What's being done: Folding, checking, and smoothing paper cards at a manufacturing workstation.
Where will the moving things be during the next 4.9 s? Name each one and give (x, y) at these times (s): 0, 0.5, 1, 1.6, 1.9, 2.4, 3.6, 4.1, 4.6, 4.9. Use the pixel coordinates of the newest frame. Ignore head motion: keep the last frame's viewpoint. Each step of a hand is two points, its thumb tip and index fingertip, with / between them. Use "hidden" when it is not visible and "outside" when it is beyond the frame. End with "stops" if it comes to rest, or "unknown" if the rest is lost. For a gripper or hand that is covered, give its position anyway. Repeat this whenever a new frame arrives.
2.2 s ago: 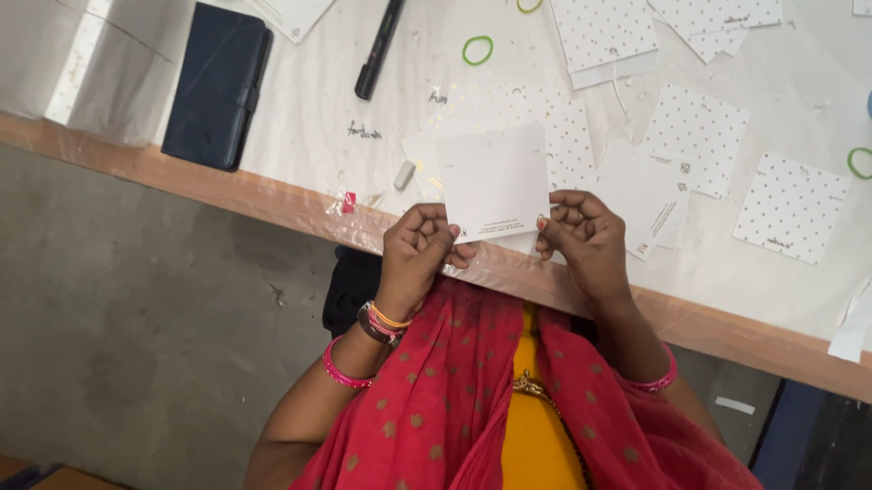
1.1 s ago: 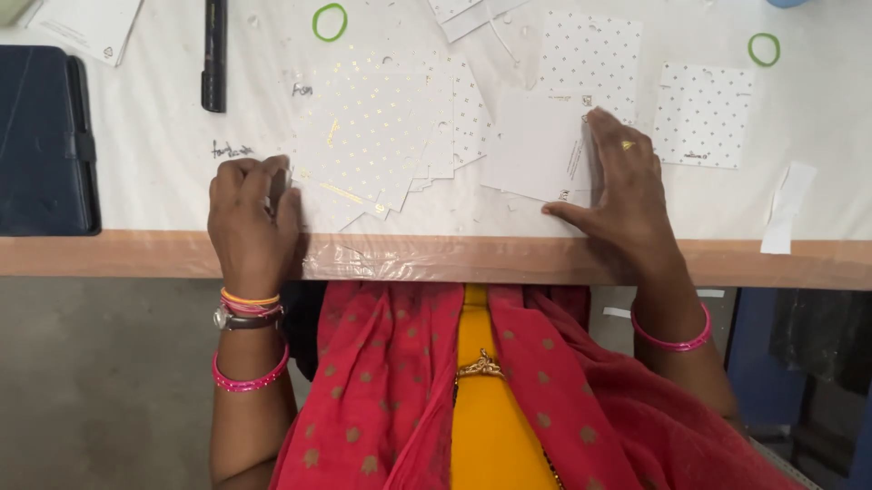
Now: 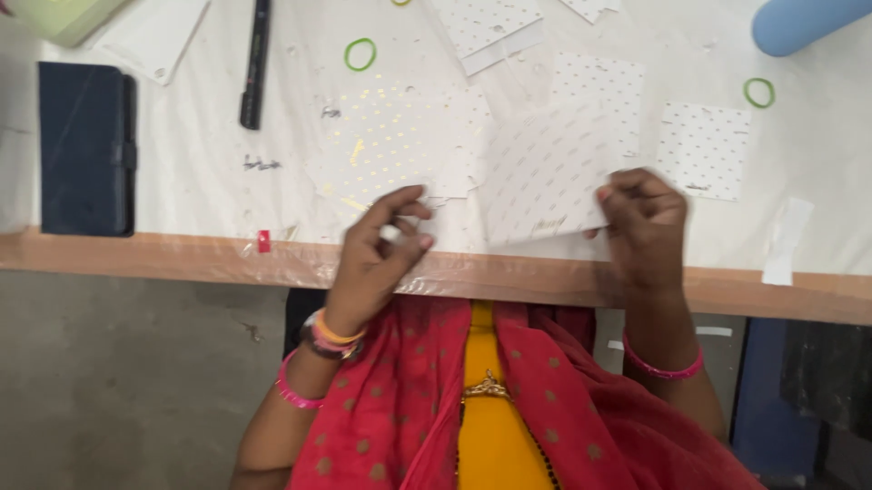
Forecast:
small white eraser: (391, 234) (405, 231) hidden hidden hidden hidden (417, 177) hidden hidden hidden
white gold-dotted card: (548, 174) (484, 202) (391, 178) (384, 180) (406, 169) (409, 158) (400, 160) (403, 166) (400, 161) (398, 160)
left hand: (427, 238)/(422, 194) (428, 234)/(431, 221) (371, 207)/(371, 201) (372, 206)/(379, 180) (421, 170)/(424, 157) (425, 178)/(425, 168) (421, 182)/(419, 169) (423, 181)/(421, 166) (421, 188)/(423, 171) (419, 186)/(421, 166)
right hand: (608, 188)/(607, 188) (535, 214)/(538, 204) (511, 192)/(507, 167) (418, 270)/(415, 213) (418, 271)/(415, 214) (416, 273)/(418, 214) (413, 282)/(418, 218) stops

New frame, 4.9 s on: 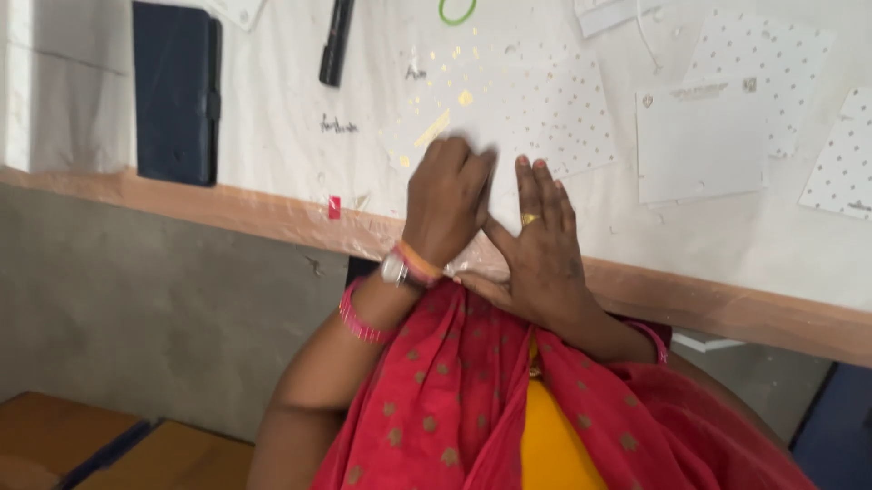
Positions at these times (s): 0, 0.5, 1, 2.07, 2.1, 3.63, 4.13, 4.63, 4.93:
small white eraser: hidden hidden (416, 127) (368, 154) (368, 159) hidden hidden hidden hidden
white gold-dotted card: (470, 143) (469, 142) (472, 147) (457, 148) (459, 149) (598, 115) hidden hidden hidden
left hand: (489, 170)/(495, 149) (488, 178)/(496, 159) (416, 129)/(421, 106) (406, 155)/(379, 114) (414, 158)/(375, 115) (428, 210)/(423, 199) (432, 223)/(426, 210) (426, 214)/(425, 209) (427, 210)/(423, 199)
right hand: (461, 273)/(481, 208) (462, 271)/(480, 202) (464, 261)/(476, 186) (477, 204)/(527, 111) (477, 205)/(528, 113) (667, 116)/(696, 64) unknown

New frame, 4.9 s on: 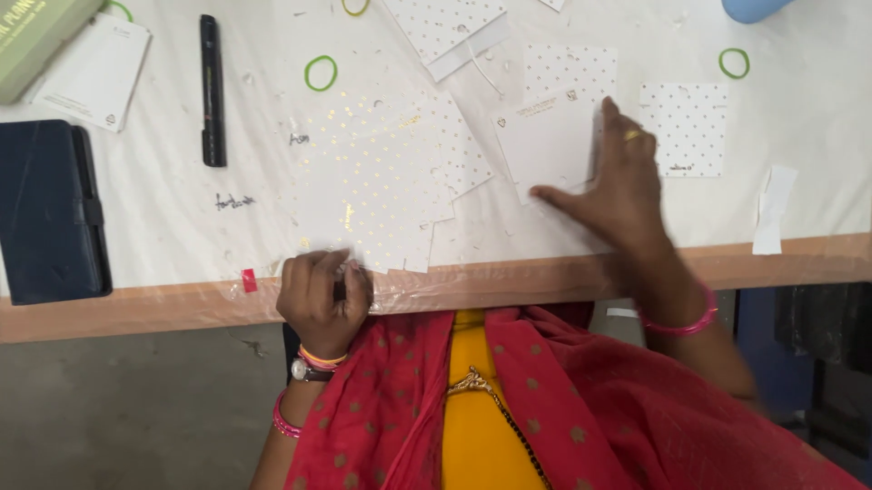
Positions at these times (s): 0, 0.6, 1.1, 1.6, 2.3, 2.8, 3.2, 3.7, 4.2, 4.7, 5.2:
small white eraser: hidden hidden hidden hidden hidden (316, 266) (322, 255) (330, 242) (364, 200) (338, 203) (312, 207)
white gold-dotted card: (552, 143) (559, 139) (593, 106) (306, 209) stops
white gold-dotted card: hidden (522, 165) (522, 165) (542, 149) (554, 147) (509, 177) (479, 203) (426, 192) (406, 205) (408, 202) (399, 206)
left hand: (348, 261)/(341, 252) (349, 260)/(342, 251) (350, 260)/(343, 263) (350, 259)/(343, 268) (350, 259)/(343, 269) (318, 271)/(310, 253) (317, 266)/(313, 248) (337, 246)/(327, 233) (364, 208)/(364, 195) (371, 217)/(374, 199) (330, 208)/(320, 194)
right hand: (534, 198)/(606, 103) (555, 183)/(603, 99) (671, 108)/(659, 123) (518, 198)/(597, 117) (594, 167)/(581, 180) (552, 214)/(555, 226) (532, 200)/(539, 214) (432, 190)/(425, 146) (410, 273)/(384, 223) (414, 269)/(388, 218) (414, 266)/(387, 221)

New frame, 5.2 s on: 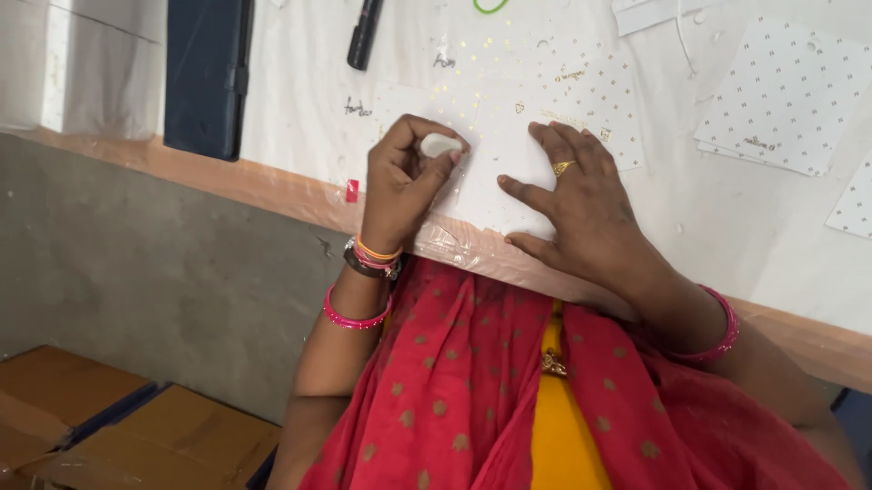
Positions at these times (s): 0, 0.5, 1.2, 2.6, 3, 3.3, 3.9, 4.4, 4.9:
small white eraser: (439, 144) (436, 156) (502, 218) (315, 234) (390, 203) (458, 175) hidden hidden hidden
white gold-dotted card: (522, 170) (527, 175) (540, 168) (540, 168) (540, 168) (537, 181) (556, 170) (552, 171) (549, 169)
left hand: (456, 152)/(451, 134) (436, 159)/(446, 145) (487, 212)/(498, 212) (296, 244)/(298, 224) (349, 224)/(336, 205) (452, 180)/(463, 162) (505, 171)/(516, 159) (511, 168)/(530, 142) (504, 172)/(518, 151)
right hand: (514, 239)/(504, 183) (519, 238)/(513, 188) (509, 236)/(503, 204) (351, 247)/(342, 245) (434, 251)/(443, 248) (519, 190)/(539, 144) (515, 192)/(532, 127) stops

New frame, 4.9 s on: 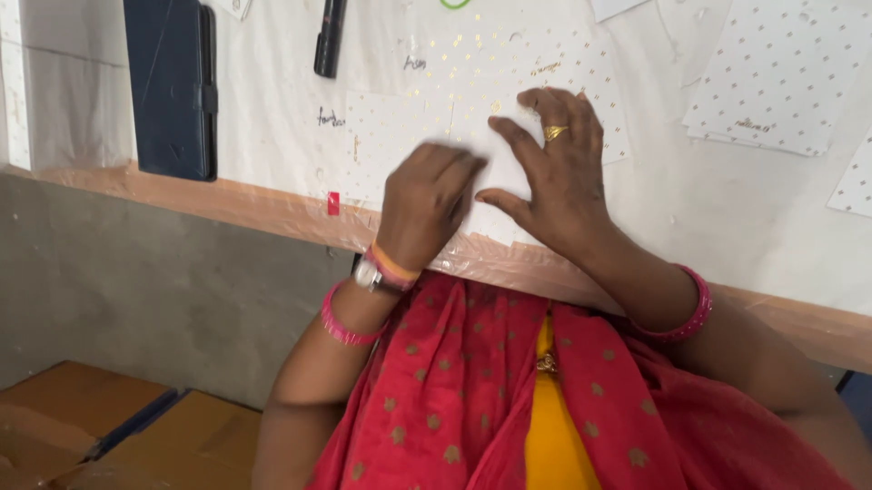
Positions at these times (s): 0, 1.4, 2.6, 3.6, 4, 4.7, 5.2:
small white eraser: hidden hidden (463, 153) (273, 143) (241, 142) (251, 135) (251, 135)
white gold-dotted card: (388, 136) (388, 136) (388, 136) (388, 136) (388, 136) (374, 134) (414, 166)
white gold-dotted card: (518, 170) (514, 176) (510, 179) (520, 140) (639, 70) (473, 179) (512, 184)
left hand: (470, 178)/(480, 157) (465, 188)/(473, 174) (463, 163)/(462, 151) (274, 143)/(259, 127) (255, 134)/(206, 122) (383, 167)/(286, 103) (394, 209)/(342, 149)
right hand: (482, 198)/(496, 122) (480, 202)/(496, 122) (483, 200)/(500, 121) (550, 139)/(585, 36) (700, 86)/(727, 67) (492, 226)/(517, 106) (514, 207)/(541, 104)

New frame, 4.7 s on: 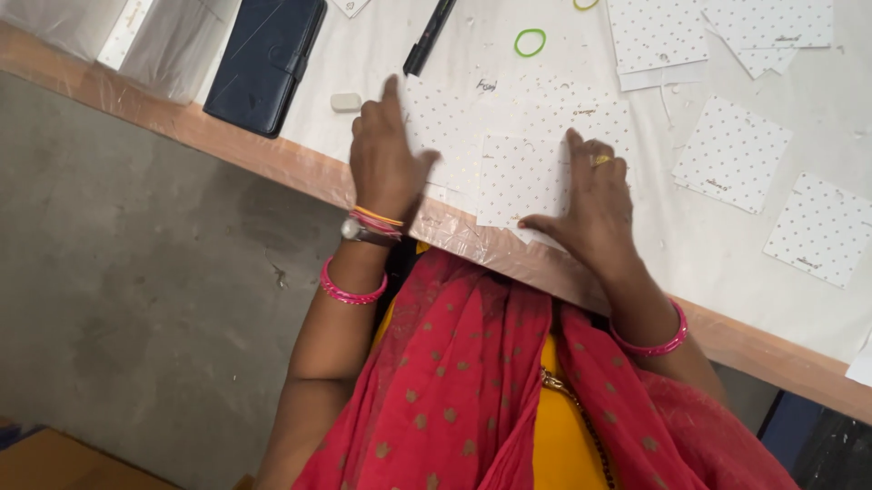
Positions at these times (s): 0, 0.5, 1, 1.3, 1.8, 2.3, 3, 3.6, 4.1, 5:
white gold-dotted card: (530, 158) (530, 158) (530, 158) (534, 177) (531, 173) (596, 235) hidden hidden hidden hidden
white gold-dotted card: (439, 133) (477, 160) (536, 214) hidden hidden hidden hidden hidden hidden hidden
white gold-dotted card: (525, 181) (551, 194) (561, 217) (666, 275) (657, 265) (632, 260) (642, 256) (611, 262) (656, 251) (641, 260)
white gold-dotted card: hidden hidden (577, 152) (577, 152) (577, 152) (577, 152) (571, 147) (568, 152) (657, 242) hidden
white gold-dotted card: (593, 120) (593, 120) (593, 120) (593, 120) (593, 120) (593, 120) (593, 120) (593, 120) (593, 120) (640, 38)
left hand: (440, 160)/(391, 79) (461, 185)/(431, 125) (515, 212)/(487, 193) (504, 203)/(481, 159) (524, 219)/(509, 107) (539, 235)/(544, 230) (539, 160)/(551, 95) (534, 157)/(548, 99) (568, 264)/(621, 224) (579, 62)/(573, 36)
right hand: (523, 228)/(576, 131) (545, 216)/(587, 137) (598, 233)/(609, 224) (703, 260)/(718, 256) (700, 255)/(721, 236) (658, 266)/(660, 261) (667, 268)/(685, 271) (626, 269)/(646, 250) (649, 256)/(694, 237) (644, 262)/(654, 260)

